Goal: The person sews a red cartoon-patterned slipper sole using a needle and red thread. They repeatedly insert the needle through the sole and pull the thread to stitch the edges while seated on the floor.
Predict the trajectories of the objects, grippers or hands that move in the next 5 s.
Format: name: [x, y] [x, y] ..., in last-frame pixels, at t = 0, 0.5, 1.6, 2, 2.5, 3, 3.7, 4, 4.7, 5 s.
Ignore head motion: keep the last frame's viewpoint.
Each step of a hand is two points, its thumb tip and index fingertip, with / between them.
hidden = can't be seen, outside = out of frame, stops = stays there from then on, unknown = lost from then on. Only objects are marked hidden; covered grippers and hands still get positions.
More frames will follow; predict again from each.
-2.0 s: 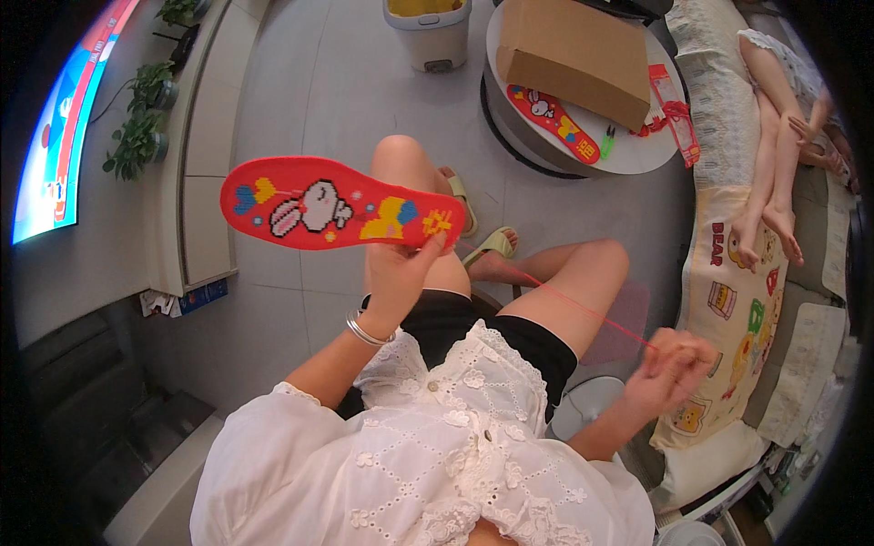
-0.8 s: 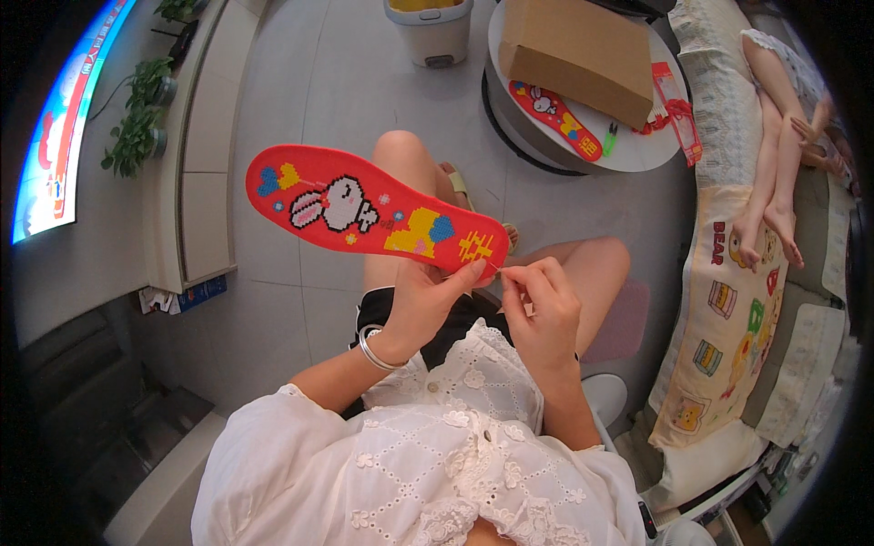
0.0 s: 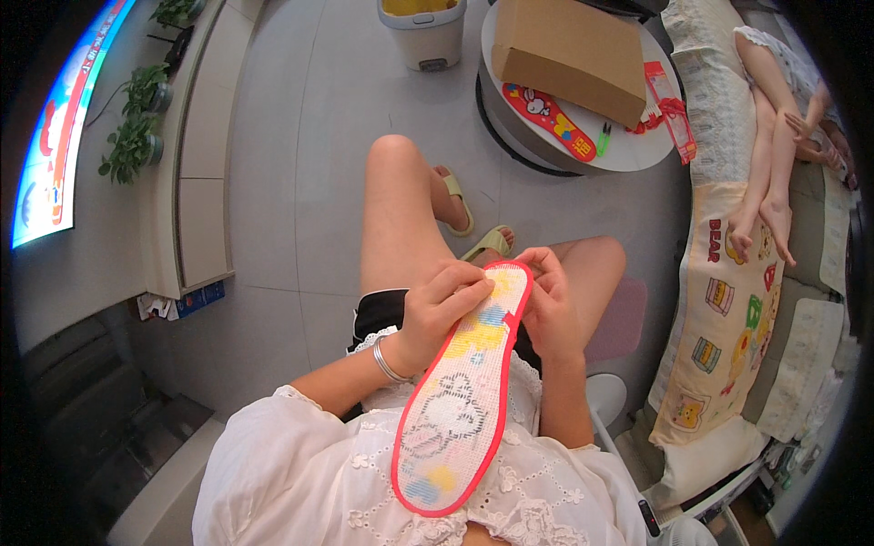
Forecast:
red rabbit-patterned slipper sole: [462, 385] [404, 283] [401, 229] [402, 317] [401, 333] [401, 332] [461, 254] [466, 247] [452, 235] [438, 232]
sewing needle with red thread: [527, 272] [522, 283] [625, 277] [531, 315] [522, 319] [522, 319] hidden hidden hidden [557, 311]
left hand: [492, 318]/[489, 283] [498, 308]/[499, 301] [484, 279]/[486, 258] [444, 343]/[479, 327] [449, 370]/[483, 342] [444, 371]/[485, 342] [514, 340]/[524, 305] [517, 334]/[523, 294] [512, 322]/[517, 288] [507, 306]/[507, 274]
right hand: [517, 271]/[514, 260] [534, 270]/[527, 274] [658, 278]/[655, 273] [546, 321]/[548, 312] [539, 326]/[536, 320] [540, 327]/[536, 320] [530, 343]/[525, 334] [533, 338]/[520, 317] [525, 325]/[525, 303] [541, 311]/[550, 295]

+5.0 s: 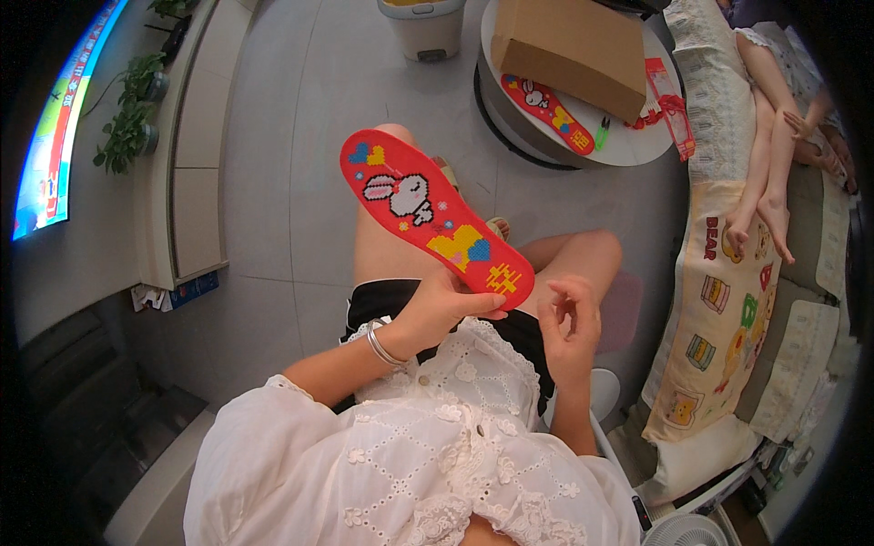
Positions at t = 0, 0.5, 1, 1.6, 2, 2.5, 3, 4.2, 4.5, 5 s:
red rabbit-patterned slipper sole: [433, 221] [409, 211] [353, 191] [378, 199] [378, 198] [472, 370] [386, 309] [404, 221] [404, 221] [394, 328]
sewing needle with red thread: [553, 303] [534, 306] [640, 310] [492, 266] [490, 264] [503, 271] [514, 277] [629, 268] [622, 265] [520, 307]
left hand: [502, 297]/[502, 265] [494, 277]/[490, 250] [440, 236]/[435, 216] [470, 257]/[465, 231] [473, 258]/[468, 231] [481, 290]/[480, 260] [493, 304]/[495, 292] [483, 282]/[483, 261] [487, 283]/[487, 260] [439, 353]/[476, 330]
right hand: [537, 303]/[546, 287] [545, 319]/[552, 317] [667, 306]/[668, 304] [505, 277]/[510, 271] [501, 276]/[507, 271] [484, 271]/[495, 263] [523, 274]/[517, 273] [664, 274]/[660, 269] [643, 267]/[647, 254] [538, 314]/[537, 305]

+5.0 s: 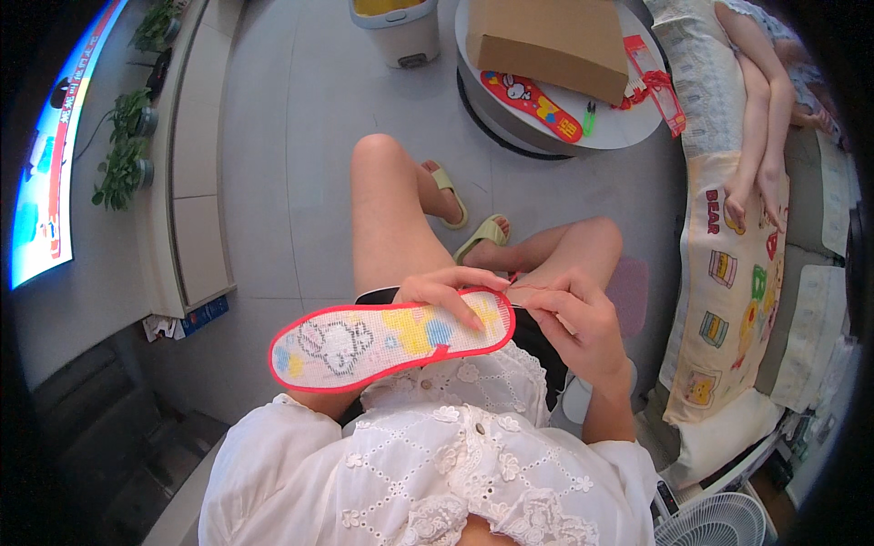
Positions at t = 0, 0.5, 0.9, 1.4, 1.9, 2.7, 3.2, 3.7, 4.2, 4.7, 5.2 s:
red rabbit-patterned slipper sole: [392, 337] [393, 345] [393, 345] [440, 234] [419, 226] [331, 199] [364, 207] [363, 205] [467, 373] [383, 282] [391, 228]
sewing needle with red thread: [516, 304] [515, 308] [514, 312] [517, 300] [520, 289] [641, 299] [485, 264] [481, 265] [519, 264] [548, 263] [571, 262]
left hand: [438, 358]/[473, 331] [448, 371]/[480, 338] [440, 379]/[484, 337] [504, 312]/[508, 287] [492, 290]/[492, 271] [425, 237]/[420, 221] [457, 255]/[456, 236] [461, 262]/[458, 244] [475, 296]/[473, 264] [491, 308]/[487, 301] [482, 291]/[481, 267]
right hand: [536, 309]/[533, 301] [532, 317]/[529, 309] [532, 321]/[529, 316] [515, 317]/[507, 302] [528, 299]/[530, 285] [658, 289]/[658, 289] [496, 274]/[501, 269] [494, 275]/[498, 272] [485, 265]/[491, 265] [513, 293]/[505, 295] [598, 247]/[598, 251]

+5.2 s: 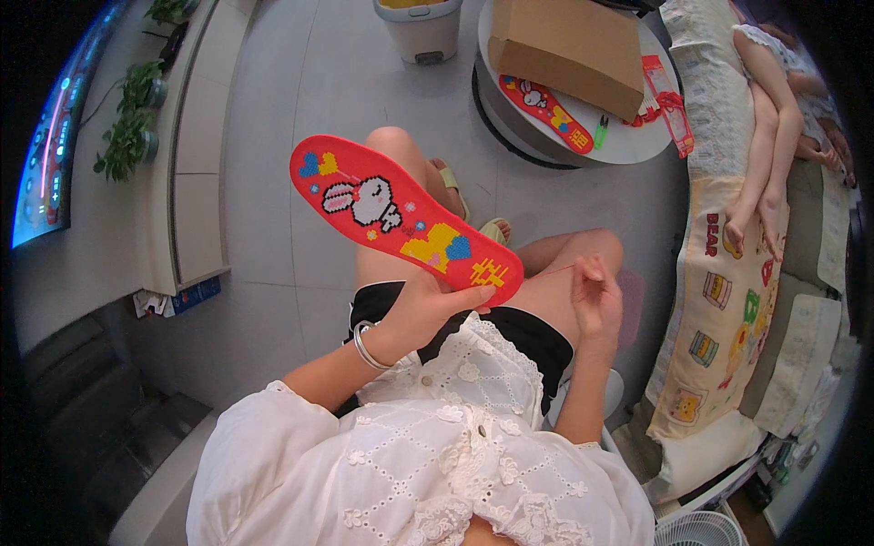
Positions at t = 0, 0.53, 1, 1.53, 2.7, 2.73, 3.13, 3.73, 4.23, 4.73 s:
red rabbit-patterned slipper sole: [404, 221] [406, 221] [397, 336] [400, 341] [461, 231] [461, 231] [461, 226] [452, 218] stops
sewing needle with red thread: [575, 272] [619, 261] [553, 300] [519, 316] hidden hidden hidden hidden hidden hidden
left hand: [491, 292]/[491, 269] [493, 291]/[491, 266] [453, 361]/[490, 323] [458, 368]/[491, 333] [513, 320]/[520, 290] [513, 319]/[520, 291] [512, 316]/[517, 295] [512, 306]/[516, 290] [513, 308]/[516, 278] [503, 304]/[506, 281]
right hand: [602, 259]/[602, 263] [652, 268]/[649, 266] [563, 313]/[562, 302] [539, 325]/[529, 314] [527, 330]/[512, 310] [527, 330]/[513, 310] [526, 328]/[517, 305] [526, 323]/[517, 302] [524, 318]/[516, 292] [514, 309]/[513, 304]

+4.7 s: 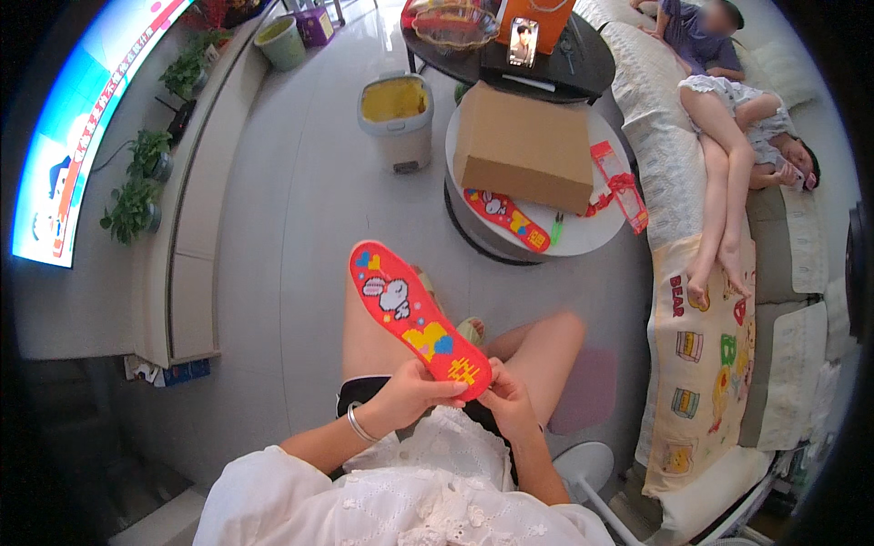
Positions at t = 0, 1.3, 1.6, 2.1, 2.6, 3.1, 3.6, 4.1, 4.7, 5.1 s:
red rabbit-patterned slipper sole: [414, 319] [391, 302] [378, 302] [345, 296] [361, 300] [362, 300] [355, 304] [388, 436] [383, 333] [392, 331]
sewing needle with red thread: hidden hidden hidden [601, 382] [463, 365] [450, 359] [451, 360] [483, 359] [516, 357] [534, 356]
left hand: [462, 384]/[465, 366] [454, 370]/[455, 352] [451, 360]/[449, 340] [424, 344]/[420, 327] [432, 353]/[432, 338] [439, 356]/[437, 340] [441, 361]/[437, 346] [448, 391]/[443, 367] [462, 388]/[461, 370] [460, 386]/[460, 367]
right hand: [475, 389]/[474, 385] [463, 387]/[467, 385] [498, 369]/[499, 370] [652, 375]/[644, 380] [473, 370]/[480, 365] [460, 368]/[467, 366] [458, 365]/[464, 363] [482, 360]/[482, 359] [520, 348]/[516, 348] [559, 346]/[556, 351]

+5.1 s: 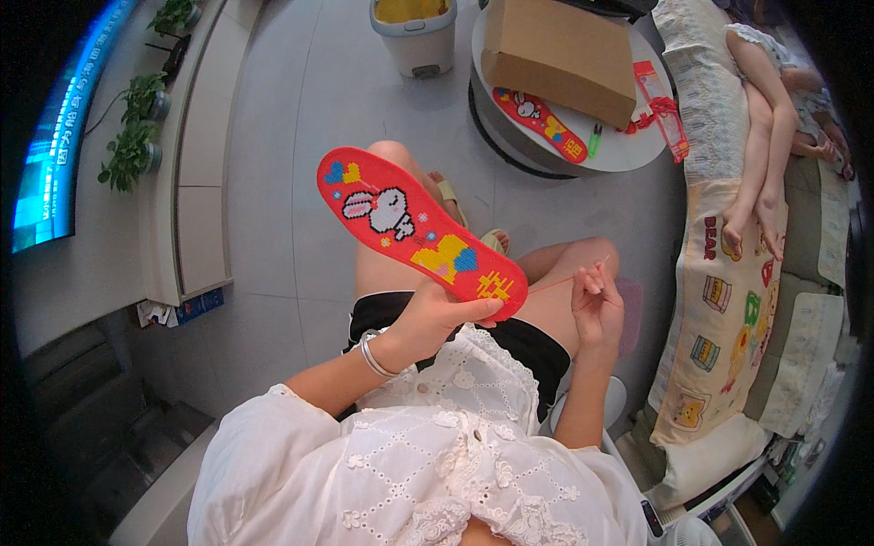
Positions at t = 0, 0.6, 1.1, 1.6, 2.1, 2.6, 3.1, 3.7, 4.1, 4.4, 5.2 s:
red rabbit-patterned slipper sole: [419, 235] [409, 228] [405, 224] [407, 228] [421, 228] [426, 240] [424, 232] [455, 210] [443, 222] [427, 220] [419, 224]
sewing needle with red thread: [578, 274] [534, 297] [559, 298] [597, 283] hidden hidden hidden hidden hidden [605, 271] [660, 299]
left hand: [498, 303]/[497, 280] [497, 296]/[500, 279] [489, 288]/[493, 273] [478, 285]/[482, 270] [489, 296]/[492, 283] [467, 269]/[487, 249] [464, 276]/[475, 263] [488, 287]/[496, 262] [501, 270]/[503, 261] [491, 257]/[490, 247] [488, 267]/[494, 257]
right hand: [605, 267]/[601, 272] [547, 292]/[546, 275] [565, 307]/[573, 310] [634, 286]/[628, 281] [607, 285]/[598, 275] [478, 318]/[479, 308] [481, 322]/[491, 298] [508, 297]/[512, 287] [545, 269]/[540, 261] [627, 268]/[638, 247] [689, 293]/[687, 284]

